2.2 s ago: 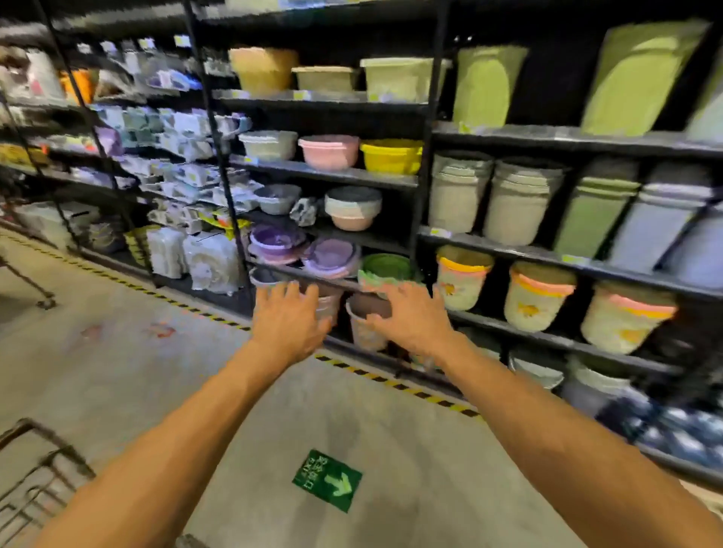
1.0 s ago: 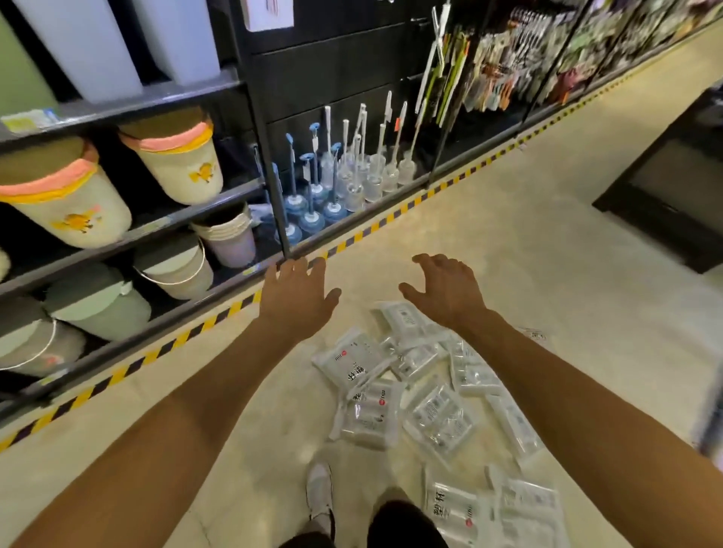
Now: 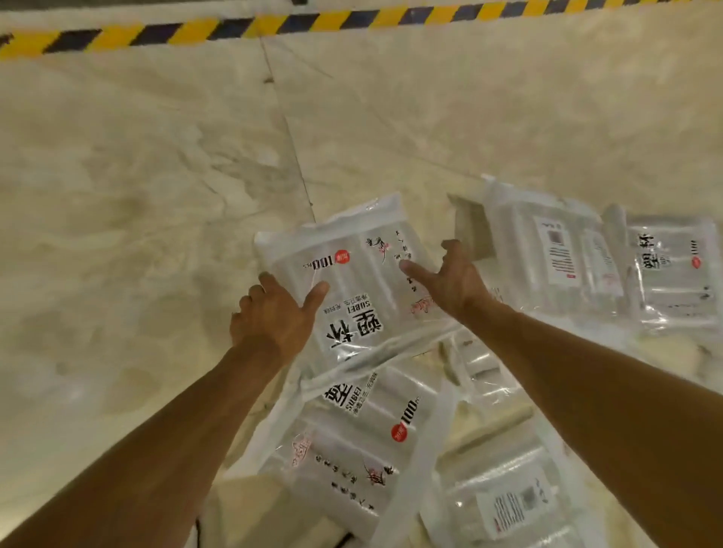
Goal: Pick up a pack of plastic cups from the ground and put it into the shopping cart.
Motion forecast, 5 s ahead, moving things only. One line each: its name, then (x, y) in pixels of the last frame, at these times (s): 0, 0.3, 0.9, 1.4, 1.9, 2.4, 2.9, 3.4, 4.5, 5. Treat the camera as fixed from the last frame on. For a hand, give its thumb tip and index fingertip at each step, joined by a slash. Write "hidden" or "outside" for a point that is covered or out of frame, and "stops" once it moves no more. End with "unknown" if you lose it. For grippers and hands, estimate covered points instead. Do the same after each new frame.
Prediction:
clear pack of plastic cups: (352, 282) (351, 278) (236, 124) hidden hidden hidden hidden hidden hidden hidden
left hand: (324, 281)/(264, 280) (322, 282)/(281, 285) unknown
right hand: (397, 264)/(444, 247) (387, 256)/(421, 265) unknown

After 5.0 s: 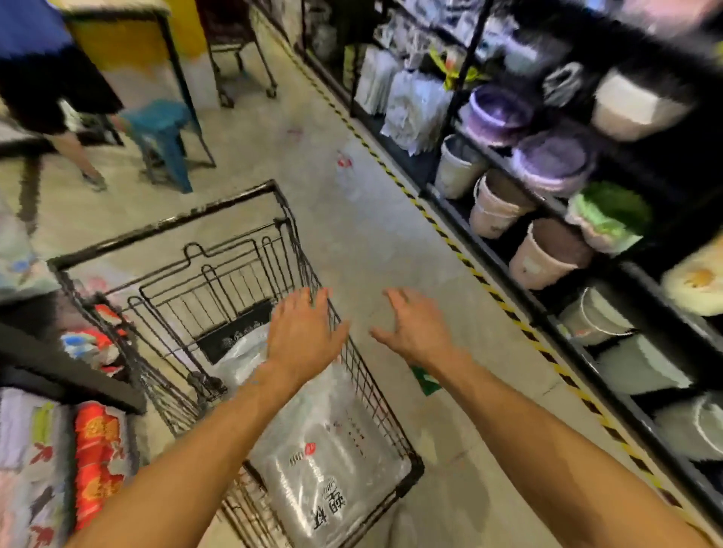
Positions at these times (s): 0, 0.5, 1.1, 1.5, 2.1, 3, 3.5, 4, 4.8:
left hand: (349, 318)/(322, 290) outside outside outside outside outside outside outside outside
right hand: (365, 328)/(384, 290) outside outside outside outside outside outside outside outside

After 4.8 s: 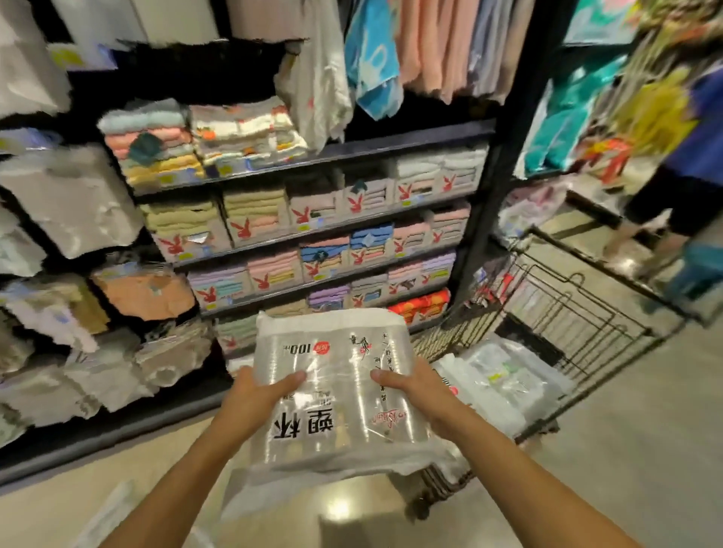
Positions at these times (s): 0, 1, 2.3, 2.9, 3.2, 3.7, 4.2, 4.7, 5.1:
clear pack of plastic cups: (337, 401) (512, 330) (516, 361) stops
left hand: (309, 373)/(287, 373) (510, 307)/(497, 305) (545, 302)/(543, 287) (503, 203)/(491, 188) (334, 232)/(315, 213) outside outside outside outside
right hand: (372, 379)/(377, 365) (539, 334)/(554, 354) (569, 317)/(598, 325) (532, 211)/(548, 199) (371, 231)/(380, 210) (64, 395)/(81, 358) outside/(17, 442) (125, 522)/(142, 492) outside/(207, 521)

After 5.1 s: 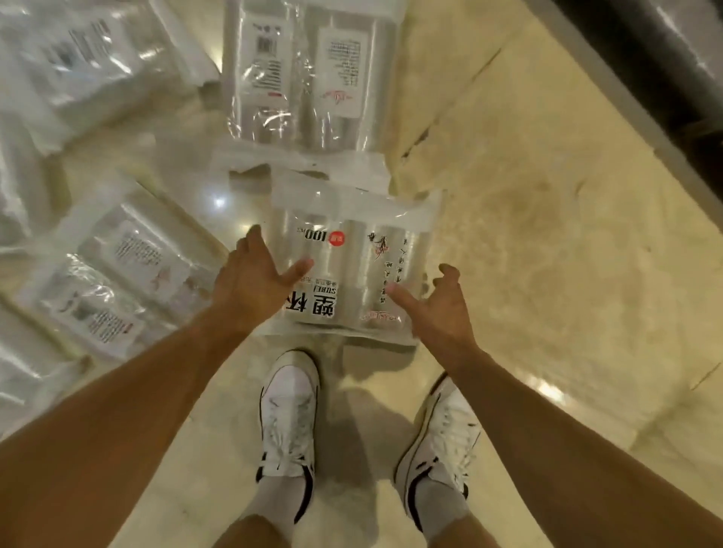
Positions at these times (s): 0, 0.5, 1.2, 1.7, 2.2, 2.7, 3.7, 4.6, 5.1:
clear pack of plastic cups: (345, 262) (350, 283) hidden hidden hidden hidden hidden hidden hidden
left hand: (315, 256)/(256, 223) (314, 265)/(277, 251) unknown
right hand: (382, 283)/(437, 267) (389, 281)/(423, 280) unknown

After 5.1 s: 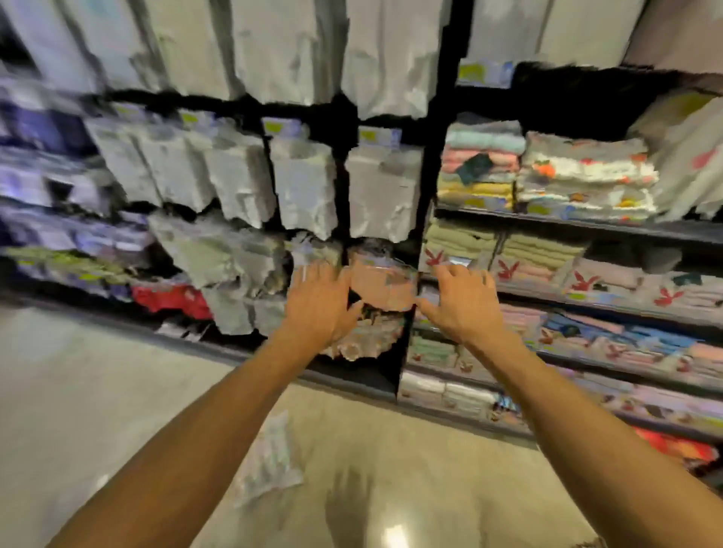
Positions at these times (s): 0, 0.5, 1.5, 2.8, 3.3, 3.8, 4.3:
clear pack of plastic cups: (269, 458) (269, 458) (269, 458) (242, 375) (328, 348) (579, 508) outside
left hand: (363, 300)/(344, 265) (163, 332)/(144, 311) (229, 432)/(211, 434) (222, 368)/(205, 376) (316, 323)/(308, 319) (565, 461)/(564, 450) outside
right hand: (414, 297)/(435, 269) (227, 316)/(247, 300) (259, 432)/(276, 416) (260, 362)/(278, 354) (355, 348)/(372, 346) (640, 540)/(653, 537) outside

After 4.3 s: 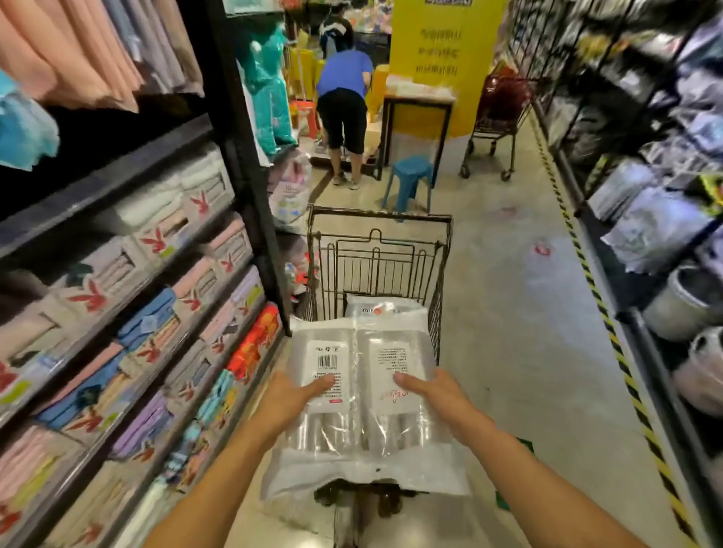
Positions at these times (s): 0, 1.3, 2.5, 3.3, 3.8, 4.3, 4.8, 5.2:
clear pack of plastic cups: (364, 401) (386, 319) (415, 285) hidden hidden hidden hidden hidden
left hand: (336, 380)/(327, 364) (374, 300)/(365, 303) (259, 247)/(212, 228) unknown
right hand: (395, 382)/(400, 370) (403, 309)/(421, 312) (276, 231)/(263, 202) unknown

